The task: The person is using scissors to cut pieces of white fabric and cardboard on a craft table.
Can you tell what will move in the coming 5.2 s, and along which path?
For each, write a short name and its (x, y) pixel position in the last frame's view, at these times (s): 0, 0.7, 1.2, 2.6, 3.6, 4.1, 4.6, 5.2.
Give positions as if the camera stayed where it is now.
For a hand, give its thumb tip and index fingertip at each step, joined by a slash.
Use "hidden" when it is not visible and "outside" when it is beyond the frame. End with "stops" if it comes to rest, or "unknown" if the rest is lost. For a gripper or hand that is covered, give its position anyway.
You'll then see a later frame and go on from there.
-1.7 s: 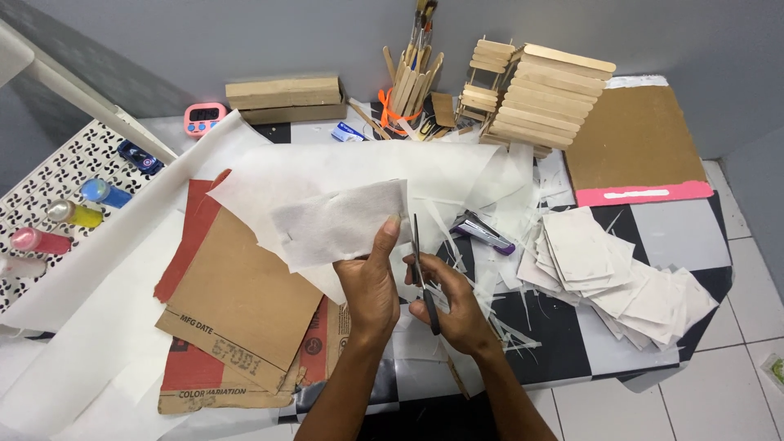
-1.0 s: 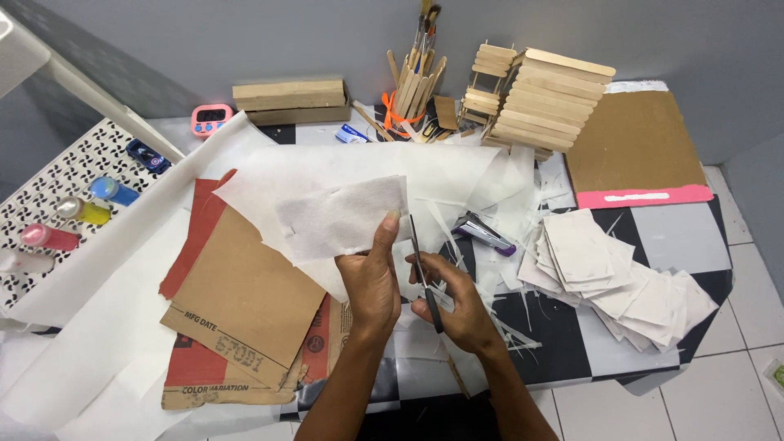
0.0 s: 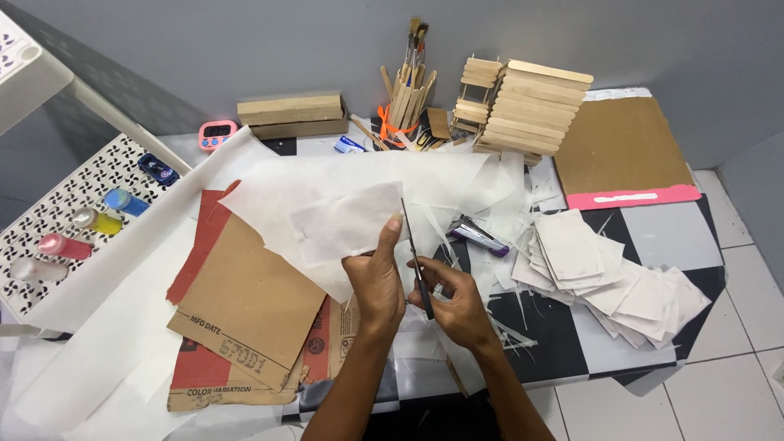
black-handled scissors: (418, 265) (420, 251) (425, 244) (540, 195) (476, 198) (444, 240) (441, 247) (441, 247)
small white fabric pouch: (348, 223) (358, 225) (368, 228) (443, 206) (416, 185) (372, 182) (386, 183) (395, 185)
purple stapler: (479, 236) (479, 236) (479, 236) (479, 236) (479, 236) (479, 236) (469, 232) (453, 248)
left hand: (402, 236)/(384, 225) (406, 238)/(390, 229) (416, 242)/(399, 232) (411, 228)/(405, 215) (407, 228)/(395, 214) (389, 226)/(371, 217) (391, 226)/(375, 213) (396, 230)/(390, 209)
right hand: (404, 295)/(406, 261) (403, 288)/(408, 255) (408, 280)/(412, 246) (500, 222)/(523, 202) (444, 237)/(465, 209) (461, 273)/(447, 248) (477, 251)/(481, 228) (463, 267)/(455, 234)

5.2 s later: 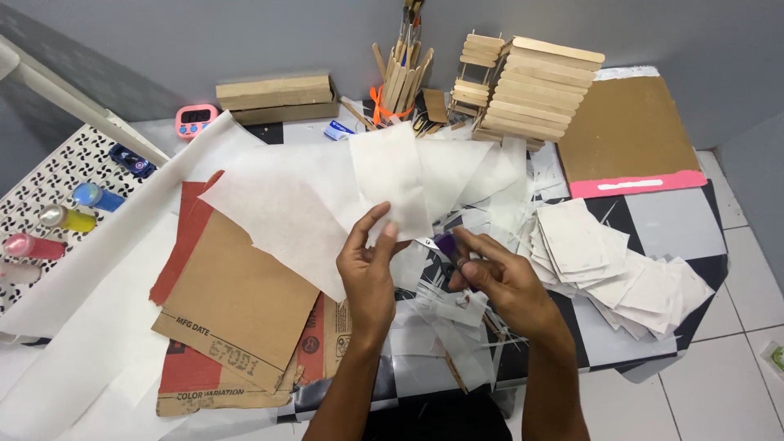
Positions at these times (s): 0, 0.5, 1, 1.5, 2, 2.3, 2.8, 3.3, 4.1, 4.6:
small white fabric pouch: (390, 181) (383, 179) (385, 179) (396, 184) (391, 196) (376, 194) (374, 192) (377, 191) (390, 201) (428, 221)
purple stapler: (453, 250) (447, 234) (443, 236) (446, 238) (447, 243) (433, 254) (433, 253) (435, 252) (436, 248) (493, 224)
left hand: (391, 230)/(385, 207) (407, 237)/(388, 210) (410, 232)/(388, 202) (419, 236)/(398, 206) (395, 233)/(388, 213) (394, 232)/(369, 204) (396, 234)/(368, 207) (405, 233)/(369, 200) (388, 230)/(361, 201) (389, 246)/(340, 203)
right hand: (463, 267)/(454, 231) (457, 239)/(435, 235) (458, 242)/(438, 231) (454, 240)/(442, 231) (456, 244)/(448, 236) (440, 258)/(427, 245) (439, 253)/(421, 240) (442, 251)/(424, 241) (442, 250)/(434, 242) (499, 226)/(484, 216)

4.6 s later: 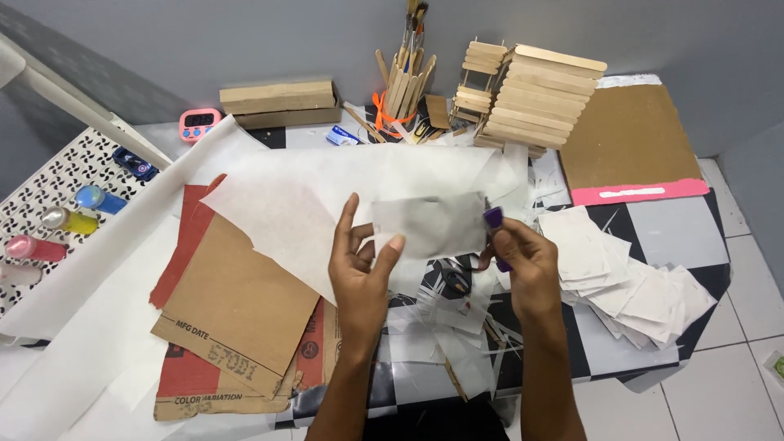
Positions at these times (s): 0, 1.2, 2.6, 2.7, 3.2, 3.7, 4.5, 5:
small white fabric pouch: (430, 225) (422, 191) (382, 194) (381, 193) (386, 197) (372, 207) (396, 211) (402, 214)
purple stapler: (495, 229) (428, 263) (429, 262) (427, 260) (426, 259) (421, 253) (451, 268) (451, 268)
left hand: (390, 250)/(342, 207) (424, 252)/(399, 217) (400, 233)/(391, 213) (398, 233)/(389, 214) (404, 235)/(399, 217) (385, 231)/(368, 211) (393, 236)/(343, 204) (402, 239)/(335, 202)
right hand: (501, 231)/(486, 221) (433, 268)/(424, 256) (432, 260)/(415, 248) (430, 260)/(414, 247) (431, 255)/(418, 245) (425, 255)/(424, 242) (464, 236)/(457, 213) (446, 241)/(453, 211)

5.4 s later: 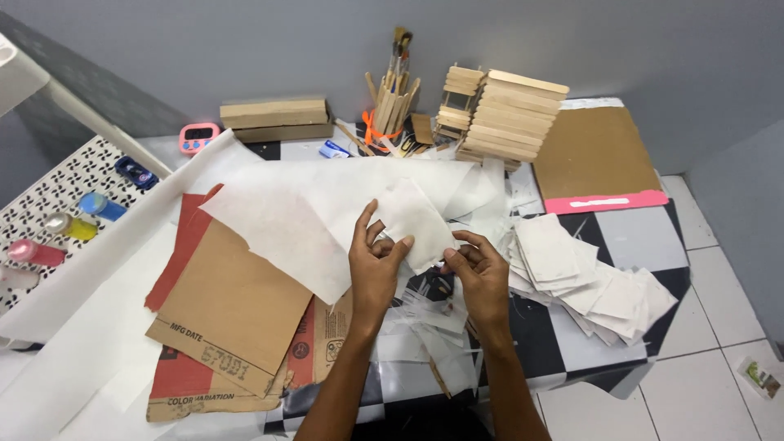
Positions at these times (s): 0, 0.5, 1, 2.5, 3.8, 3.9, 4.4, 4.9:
small white fabric pouch: (414, 225) (536, 219) (585, 253) stops
purple stapler: (442, 267) (442, 267) (442, 267) (438, 262) (460, 239) stops
large cut sheet of white fabric: (311, 216) (311, 216) (311, 216) (345, 222) (328, 211) (331, 208) (356, 200) (235, 212)
left hand: (410, 241)/(371, 203) (531, 241)/(528, 219) (573, 284)/(580, 256) (341, 278)/(333, 266) (309, 247)/(268, 221) (306, 243)/(265, 217) (391, 267)/(330, 211) (308, 284)/(290, 262)
right hand: (448, 250)/(453, 230) (560, 265)/(570, 253) (607, 295)/(597, 281) (449, 276)/(451, 257) (466, 261)/(477, 243) (458, 262)/(469, 240) (415, 252)/(405, 248) (409, 284)/(403, 268)

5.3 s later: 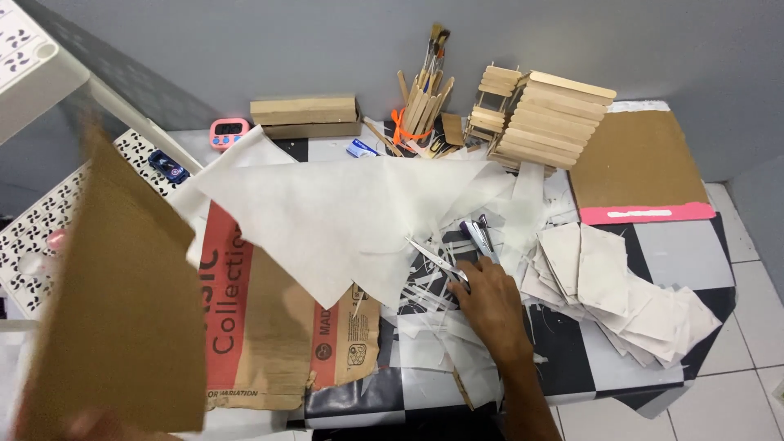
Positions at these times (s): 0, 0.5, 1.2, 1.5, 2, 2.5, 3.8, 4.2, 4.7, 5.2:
black-handled scissors: (448, 268) (449, 275) (494, 248) (520, 225) (528, 219) (497, 228) (428, 267) (429, 264) (425, 257) (424, 258)
brown cardboard sheet with date stamp: (122, 294) (292, 176) (393, 186) (399, 192) (406, 187) (348, 163) (348, 162) (350, 161) (339, 158) (347, 157)
left hand: (239, 297)/(211, 270) (217, 261)/(229, 257) (316, 243)/(323, 232) (305, 238)/(307, 226) (376, 268)/(366, 244) (393, 243)/(391, 236) (398, 231)/(382, 213) (398, 231)/(386, 217) (397, 229)/(381, 213) (398, 231)/(377, 211)
right hand: (452, 284)/(458, 264) (471, 307)/(460, 277) (454, 269)/(475, 230) (481, 257)/(504, 220) (493, 251)/(517, 219) (472, 268)/(468, 218) (406, 303)/(403, 272) (408, 301)/(403, 272) (404, 305)/(404, 272) (407, 307)/(406, 263)

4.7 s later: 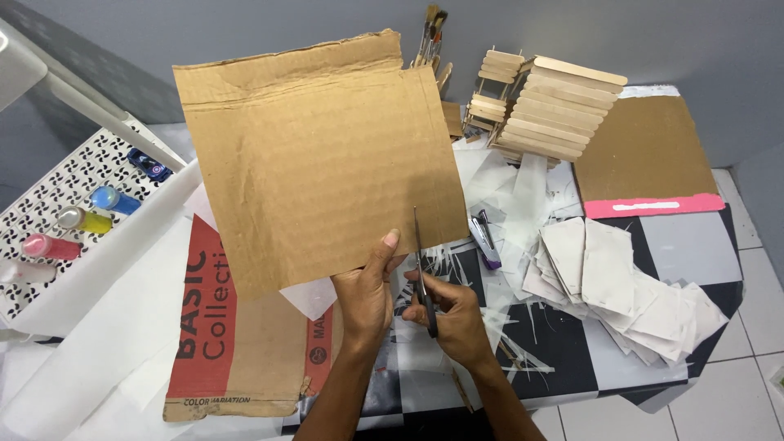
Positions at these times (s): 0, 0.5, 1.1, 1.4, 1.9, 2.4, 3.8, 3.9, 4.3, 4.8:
black-handled scissors: (423, 277) (421, 277) (424, 278) (426, 279) (430, 270) (428, 273) (442, 247) (440, 247) (431, 256) (434, 256)
brown cardboard sheet with date stamp: (326, 165) (334, 165) (327, 165) (331, 165) (338, 169) (340, 167) (359, 175) (354, 176) (350, 190) (357, 214)
left hand: (393, 235)/(375, 217) (394, 237)/(371, 215) (394, 241)/(381, 231) (397, 243)/(381, 226) (403, 247)/(373, 219) (403, 248)/(376, 220) (419, 259)/(399, 234) (417, 257)/(394, 231) (412, 262)/(389, 236) (409, 277)/(387, 250)
right hand: (401, 314)/(402, 277) (404, 316)/(404, 267) (416, 312)/(409, 267) (415, 312)/(409, 272) (419, 308)/(419, 276) (411, 313)/(410, 279) (420, 279)/(424, 272) (418, 281)/(423, 270) (416, 289)/(424, 255) (433, 279)/(424, 269)

